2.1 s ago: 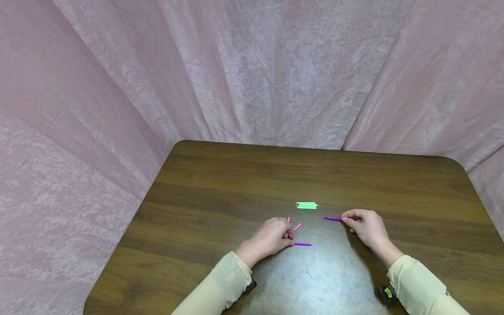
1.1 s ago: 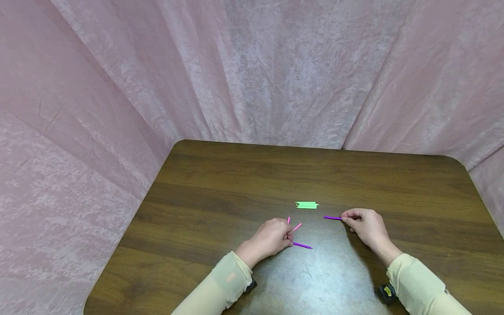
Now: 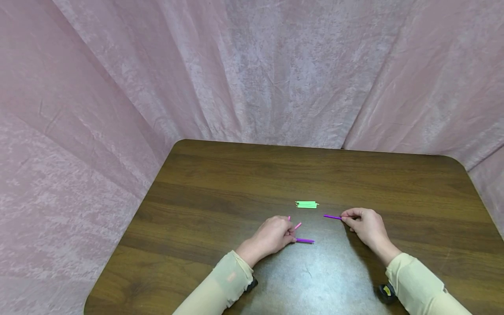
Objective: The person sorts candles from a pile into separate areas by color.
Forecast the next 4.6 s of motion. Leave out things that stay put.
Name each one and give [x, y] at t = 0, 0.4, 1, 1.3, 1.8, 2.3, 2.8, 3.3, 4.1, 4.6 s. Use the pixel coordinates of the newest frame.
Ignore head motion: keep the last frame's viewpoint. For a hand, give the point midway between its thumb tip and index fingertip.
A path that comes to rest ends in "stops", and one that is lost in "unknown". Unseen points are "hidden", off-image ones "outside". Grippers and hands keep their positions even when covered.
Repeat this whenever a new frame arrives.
purple candle: [304, 241] [306, 239] [306, 236] [307, 233] [310, 230] [313, 225] [320, 223] [327, 221] [335, 220] [337, 220]
left hand: [291, 239] [293, 237] [294, 235] [295, 233] [298, 229] [302, 224] [308, 222] [315, 220] [322, 218] [323, 218]
right hand: [339, 217] [339, 217] [340, 217] [340, 218] [338, 222] [331, 232] [327, 237] [322, 240] [318, 242] [317, 243]

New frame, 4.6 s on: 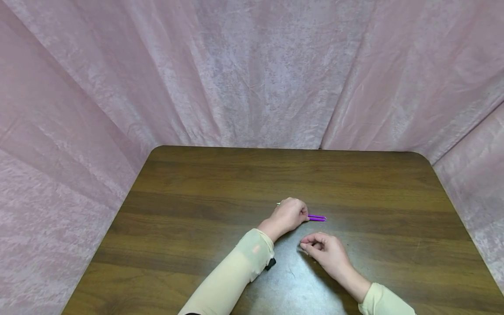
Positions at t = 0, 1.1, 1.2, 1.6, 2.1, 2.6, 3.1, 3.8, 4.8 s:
left hand: [304, 218] [301, 217] [299, 217] [292, 223] [283, 231] [278, 236] [271, 242] [266, 244] [262, 242]
right hand: [298, 243] [299, 244] [298, 244] [296, 242] [294, 237] [288, 233] [283, 228] [279, 226] [279, 233]

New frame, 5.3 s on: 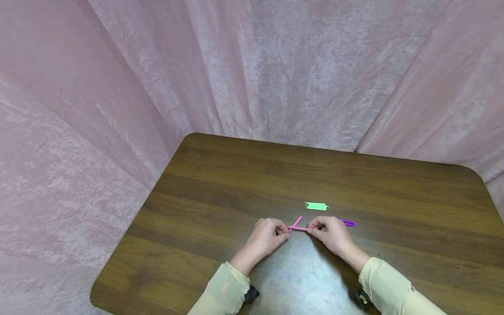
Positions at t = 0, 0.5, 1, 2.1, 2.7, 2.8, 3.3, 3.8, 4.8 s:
pink candle: [298, 228] [296, 220] [289, 215] [284, 213] [283, 214] [284, 214] [288, 215] stops
right hand: [306, 229] [303, 222] [297, 217] [290, 214] [289, 215] [289, 215] [291, 215] [294, 221] [305, 230]

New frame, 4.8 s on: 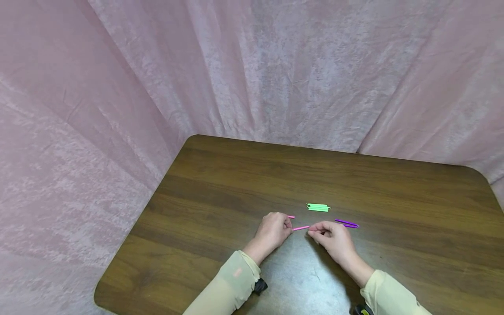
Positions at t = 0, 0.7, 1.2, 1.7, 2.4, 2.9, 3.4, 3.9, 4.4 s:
pink candle: [300, 228] [299, 229] [296, 227] [292, 224] [286, 221] stops
left hand: [289, 230] [288, 229] [286, 227] [281, 224] [276, 219] stops
right hand: [307, 232] [315, 238] [315, 239] [317, 242] [318, 245] [318, 247] [318, 247] [319, 246] [324, 243]

